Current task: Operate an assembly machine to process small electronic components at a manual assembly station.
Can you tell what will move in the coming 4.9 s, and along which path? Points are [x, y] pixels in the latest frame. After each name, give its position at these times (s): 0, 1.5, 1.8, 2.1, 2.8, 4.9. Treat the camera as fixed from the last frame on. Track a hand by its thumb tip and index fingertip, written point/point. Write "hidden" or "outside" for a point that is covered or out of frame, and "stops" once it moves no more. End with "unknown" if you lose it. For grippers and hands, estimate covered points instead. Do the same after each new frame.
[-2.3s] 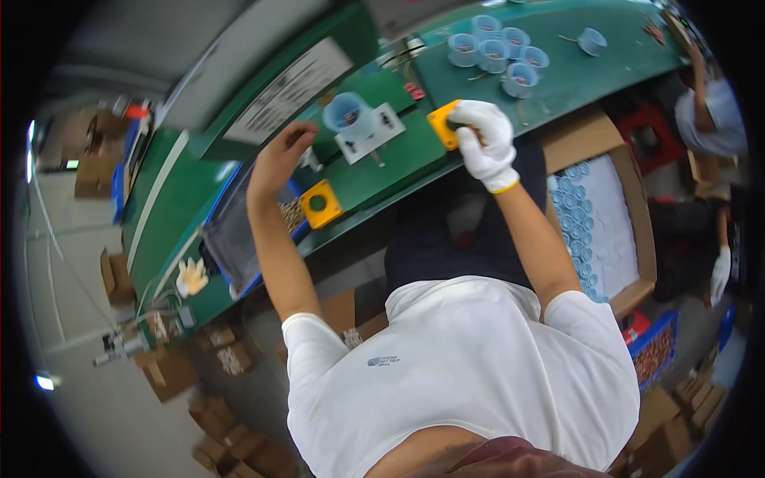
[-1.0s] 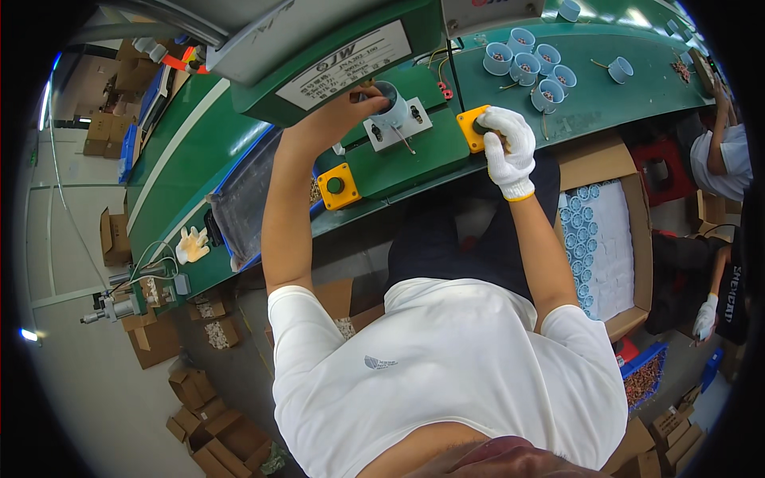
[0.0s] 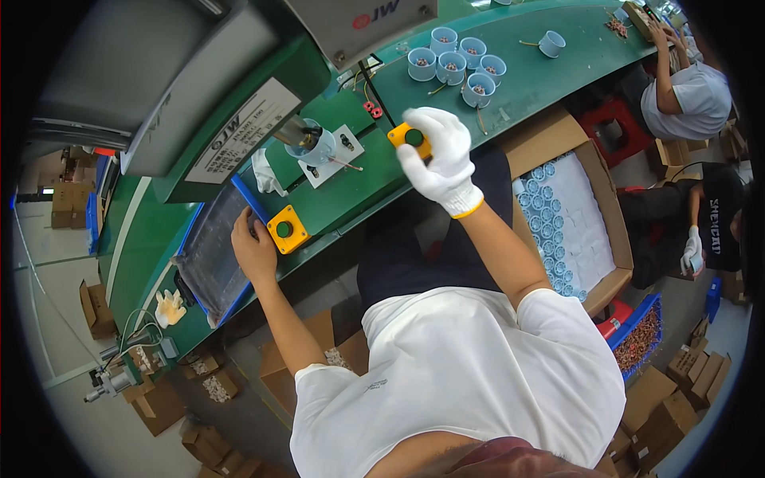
light blue plastic cup housing with wire: [478, 90] [478, 90] [465, 93] [456, 95] [273, 166] [306, 145]
left hand: [256, 222]/[249, 209] [262, 220]/[262, 214] [264, 219]/[264, 211] [262, 224]/[261, 216] [260, 235]/[256, 235] [291, 173]/[284, 173]
right hand: [405, 148]/[411, 118] [404, 29]/[418, 23] [382, 33]/[392, 26] [477, 101]/[485, 89] [311, 162]/[309, 120] [427, 137]/[420, 119]

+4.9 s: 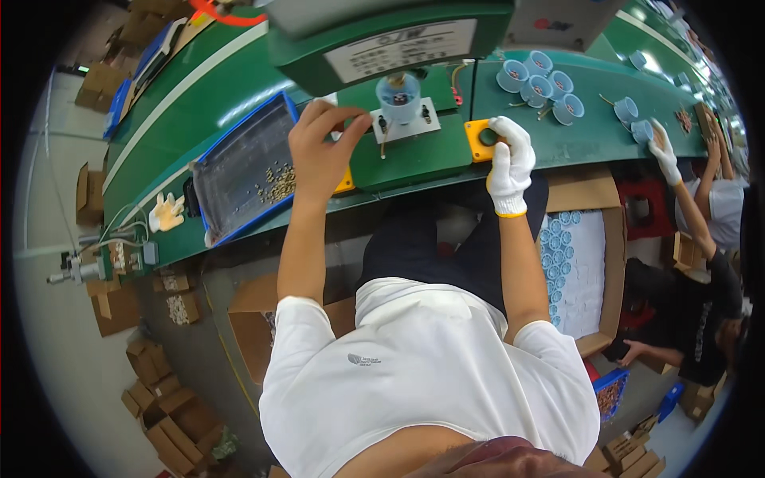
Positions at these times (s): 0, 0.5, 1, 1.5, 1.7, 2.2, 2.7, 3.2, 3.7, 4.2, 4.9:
light blue plastic cup housing with wire: [399, 98] [399, 98] [399, 98] [399, 98] [399, 98] [399, 98] [398, 96] [458, 94] hidden hidden hidden
light blue plastic cup housing with wire: [513, 75] [513, 75] [513, 75] [513, 75] [513, 75] [513, 75] [513, 75] [513, 75] [513, 75] [495, 64] [473, 93]
left hand: [362, 121]/[354, 118] [400, 97]/[384, 87] [330, 160]/[323, 152] [292, 164]/[288, 154] [294, 163]/[289, 153] [299, 164]/[295, 160] [300, 161]/[297, 159] [304, 163]/[301, 162] [304, 165]/[302, 162] [294, 177]/[291, 165] [288, 175]/[282, 173]
right hand: [494, 141]/[494, 123] [493, 141]/[491, 124] [476, 153]/[483, 134] [485, 133]/[485, 118] [481, 134]/[481, 123] [485, 111]/[487, 99] [384, 109]/[406, 62] [467, 100]/[482, 86] [476, 35]/[486, 25] [502, 70]/[513, 65] [468, 102]/[484, 78]

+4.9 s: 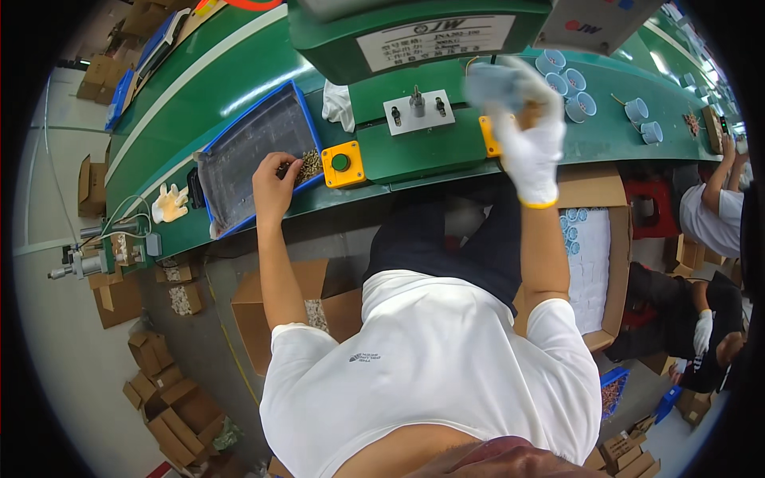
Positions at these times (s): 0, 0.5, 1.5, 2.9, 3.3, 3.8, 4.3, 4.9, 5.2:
light blue plastic cup housing with wire: [493, 87] [415, 88] stops
left hand: [297, 163]/[290, 162] [294, 163]/[288, 162] [336, 168]/[334, 166] [403, 87]/[393, 78] [415, 85]/[400, 74] [339, 165]/[332, 161] [342, 160]/[338, 159] [336, 163]/[332, 161] [303, 171]/[301, 163]
right hand: [488, 96]/[505, 72] [400, 110]/[420, 65] [501, 135]/[500, 126] [496, 137]/[502, 119] [496, 137]/[501, 117] [492, 134]/[501, 128] [537, 362]/[522, 362] [512, 135]/[509, 121] [507, 126]/[507, 103]

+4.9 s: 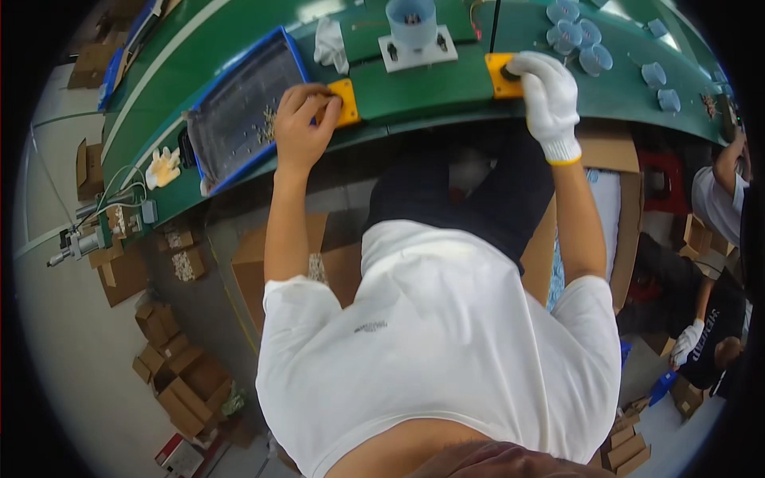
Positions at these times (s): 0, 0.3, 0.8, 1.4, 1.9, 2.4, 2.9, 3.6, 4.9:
light blue plastic cup housing with wire: [564, 36] [564, 36] [564, 36] [564, 36] [565, 39] [566, 42] [445, 26] [405, 14] [410, 30]
left hand: [332, 104]/[328, 102] [298, 116]/[296, 108] [305, 107]/[302, 108] [305, 106]/[301, 108] [310, 109]/[305, 110] [309, 107]/[304, 109] [312, 111]/[309, 100] [296, 106]/[293, 103] [343, 82]/[339, 77]
right hand: [527, 80]/[524, 65] [522, 68]/[522, 45] [404, 40]/outside [393, 29]/outside outside [559, 39]/[573, 34] [424, 45]/[461, 1] [385, 31]/[422, 5] [515, 69]/[513, 61]

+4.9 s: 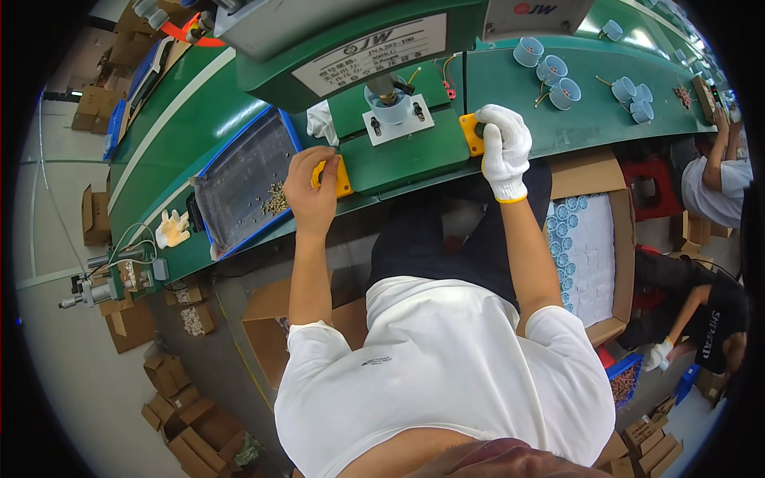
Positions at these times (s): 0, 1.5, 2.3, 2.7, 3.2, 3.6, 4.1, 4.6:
light blue plastic cup housing with wire: [564, 93] [564, 93] [564, 93] [564, 93] [564, 93] [564, 93] [564, 93] [547, 108]
left hand: [333, 158]/[329, 153] [341, 144]/[336, 133] [299, 171]/[296, 165] [302, 176]/[299, 169] [302, 174]/[298, 168] [302, 175]/[297, 170] [304, 170]/[301, 164] [299, 168]/[292, 158]
right hand: [485, 124]/[483, 115] [490, 131]/[488, 122] [483, 141]/[496, 118] [483, 136]/[490, 117] [376, 114]/[395, 69] [384, 99]/[405, 74] [474, 22]/[483, 13] [526, 108]/[554, 97]

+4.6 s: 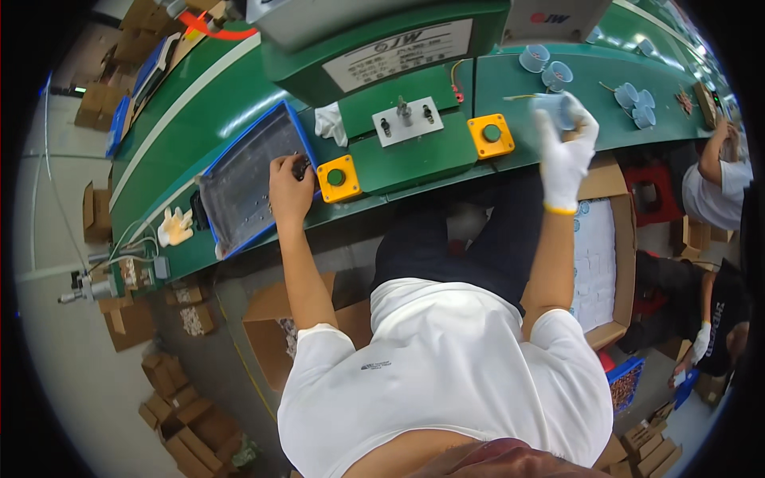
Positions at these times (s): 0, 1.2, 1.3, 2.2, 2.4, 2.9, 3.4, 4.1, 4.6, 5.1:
light blue plastic cup housing with wire: [552, 112] [400, 102] [400, 102] [400, 102] [400, 102] [400, 102] [400, 102] [400, 102] [399, 104] [410, 100]
left hand: [306, 169]/[299, 159] [327, 177]/[323, 173] [325, 174]/[320, 171] [356, 156]/[351, 152] [366, 134]/[359, 128] [402, 98]/[387, 88] [338, 180]/[332, 179] [306, 169]/[302, 162] stops
right hand: [532, 112]/[559, 102] [511, 119]/[505, 106] [519, 117]/[510, 103] [517, 118]/[504, 107] [515, 117]/[503, 106] [515, 115]/[503, 105] [482, 135]/[484, 133] [454, 128]/[478, 85] [388, 126]/[415, 65] [402, 108]/[415, 77]

